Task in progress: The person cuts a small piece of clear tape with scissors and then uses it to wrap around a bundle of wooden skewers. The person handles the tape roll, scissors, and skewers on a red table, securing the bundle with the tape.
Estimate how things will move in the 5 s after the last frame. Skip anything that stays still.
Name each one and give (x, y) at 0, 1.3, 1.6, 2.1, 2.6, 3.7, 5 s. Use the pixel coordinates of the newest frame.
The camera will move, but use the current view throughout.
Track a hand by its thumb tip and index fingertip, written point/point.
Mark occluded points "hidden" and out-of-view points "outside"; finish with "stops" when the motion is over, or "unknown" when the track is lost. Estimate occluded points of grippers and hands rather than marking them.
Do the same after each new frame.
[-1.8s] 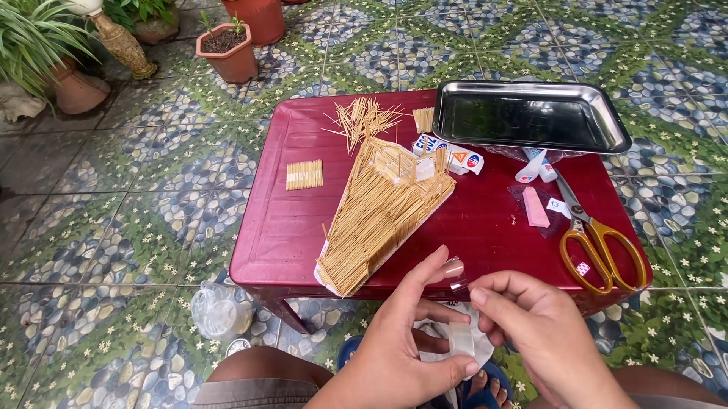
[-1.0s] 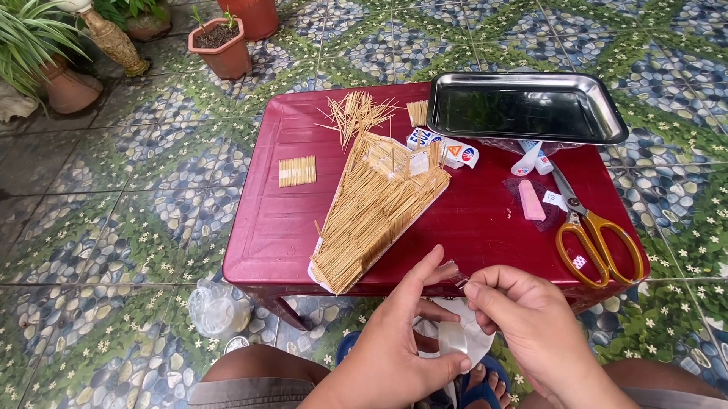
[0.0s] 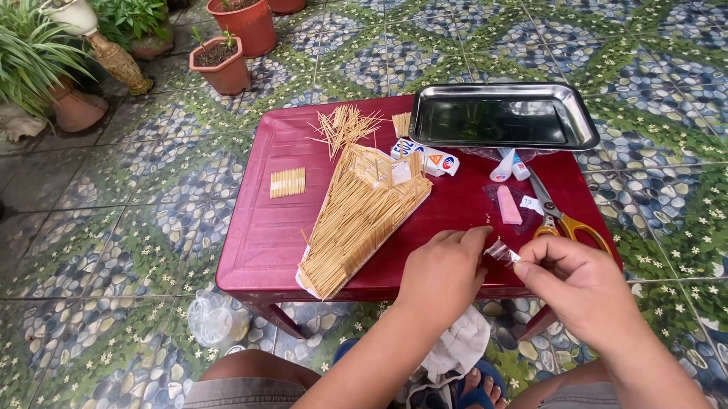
small piece of clear tape: (502, 252) (416, 284) (417, 283) (417, 289) (418, 289) (409, 290) (413, 294)
left hand: (479, 270)/(484, 231) (401, 287)/(403, 290) (399, 282)/(399, 280) (411, 304)/(412, 271) (410, 307)/(410, 269) (412, 304)/(403, 265) (422, 315)/(420, 277)
right hand: (520, 266)/(520, 278) (430, 304)/(427, 308) (433, 305)/(431, 307) (431, 304)/(428, 312) (430, 304)/(427, 313) (436, 303)/(418, 302) (551, 249)/(591, 238)

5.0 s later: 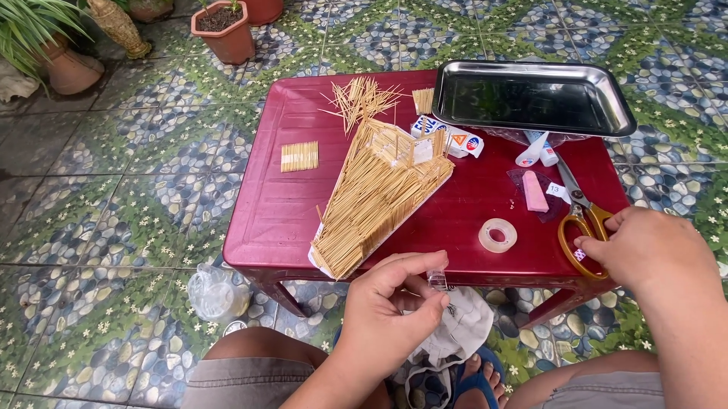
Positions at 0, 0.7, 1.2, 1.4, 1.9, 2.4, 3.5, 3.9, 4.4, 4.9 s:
yellow-handled scissors: (584, 212) (646, 323) (577, 331) (572, 331) (569, 333) (574, 334) (589, 207) stops
small piece of clear tape: (437, 278) (438, 288) (442, 299) (446, 305) (449, 310) (446, 308) (431, 284) (419, 271) (426, 272) (428, 277)
left hand: (445, 301)/(445, 261) (442, 307)/(448, 269) (452, 320)/(455, 280) (457, 327)/(463, 286) (458, 334)/(466, 292) (458, 335)/(468, 284) (438, 303)/(430, 239) (420, 295)/(404, 233) (419, 302)/(412, 237) (382, 269)/(385, 231)
right hand: (573, 239)/(614, 230) (682, 370)/(663, 346) (597, 355)/(603, 355) (596, 365)/(601, 355) (594, 356)/(600, 356) (599, 359)/(610, 364) (579, 220)/(617, 251) (457, 290)/(446, 277) (446, 285)/(439, 289) (447, 285)/(448, 304)

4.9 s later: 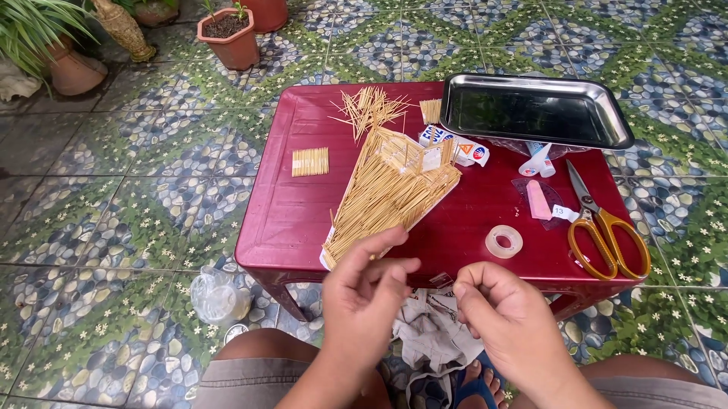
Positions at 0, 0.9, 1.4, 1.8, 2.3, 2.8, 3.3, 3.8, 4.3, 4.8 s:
small piece of clear tape: (441, 279) (380, 276) (373, 268) (371, 266) (371, 265) (370, 264) (369, 263) (369, 261) stops
left hand: (400, 270)/(403, 233) (359, 284)/(359, 265) (361, 278)/(355, 262) (364, 275)/(361, 258) (378, 255)/(368, 250) (374, 254)/(372, 248) (359, 268)/(354, 254) (360, 261)/(355, 255) (363, 254)/(356, 249) (366, 250)/(361, 246)
right hand: (460, 287)/(461, 305) (400, 279)/(403, 285) (387, 274)/(393, 276) (387, 272)/(393, 275) (390, 272)/(394, 275) (387, 270)/(392, 273) (386, 267)/(391, 272) (386, 265)/(389, 268) (384, 265)/(386, 264) (385, 261)/(388, 262)

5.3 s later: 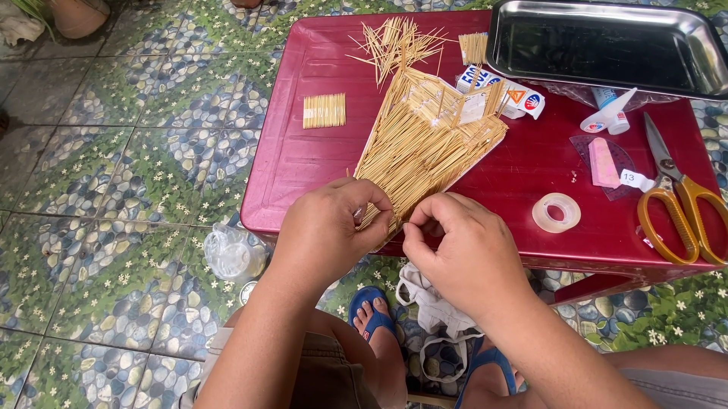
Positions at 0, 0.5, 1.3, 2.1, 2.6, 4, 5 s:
left hand: (391, 215)/(385, 211) (391, 214)/(385, 210) (393, 216)/(388, 210) (392, 214)/(390, 209) (394, 212)/(393, 209) (383, 228)/(385, 222) (398, 225)/(397, 219)

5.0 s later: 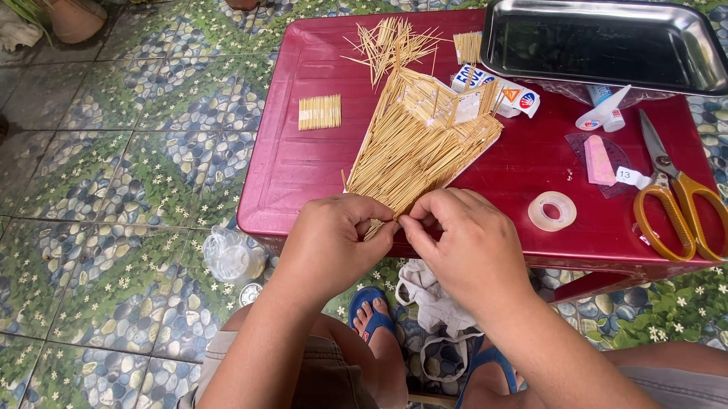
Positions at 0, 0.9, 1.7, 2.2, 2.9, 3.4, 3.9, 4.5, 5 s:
left hand: (392, 227)/(392, 220) (397, 221)/(387, 219) (399, 217)/(387, 226) (400, 217)/(386, 231) (402, 214)/(382, 232) (403, 215)/(389, 222) (400, 216)/(383, 233) (401, 218)/(375, 241) (404, 228)/(380, 240)
right hand: (409, 219)/(416, 221) (433, 219)/(437, 219) (477, 234)/(484, 243) stops

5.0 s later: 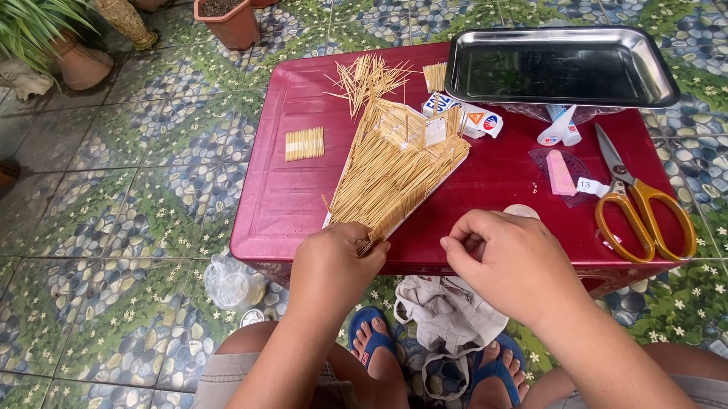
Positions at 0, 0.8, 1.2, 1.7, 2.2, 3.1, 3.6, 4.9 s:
short wooden toothpick piece: hidden hidden hidden hidden (394, 285) (655, 148) (604, 162) hidden
left hand: (383, 246)/(361, 259) (374, 245)/(364, 236) (375, 248)/(365, 250) (347, 261)/(365, 242) (379, 281)/(420, 261) (429, 361)/(413, 355) (427, 363)/(411, 349) (299, 115)/(305, 102)
right hand: (448, 244)/(456, 252) (449, 243)/(457, 252) (448, 244)/(456, 251) (449, 247)/(452, 254) (402, 285)/(399, 282) (672, 147)/(670, 153) (615, 161)/(614, 163) (467, 239)/(462, 232)

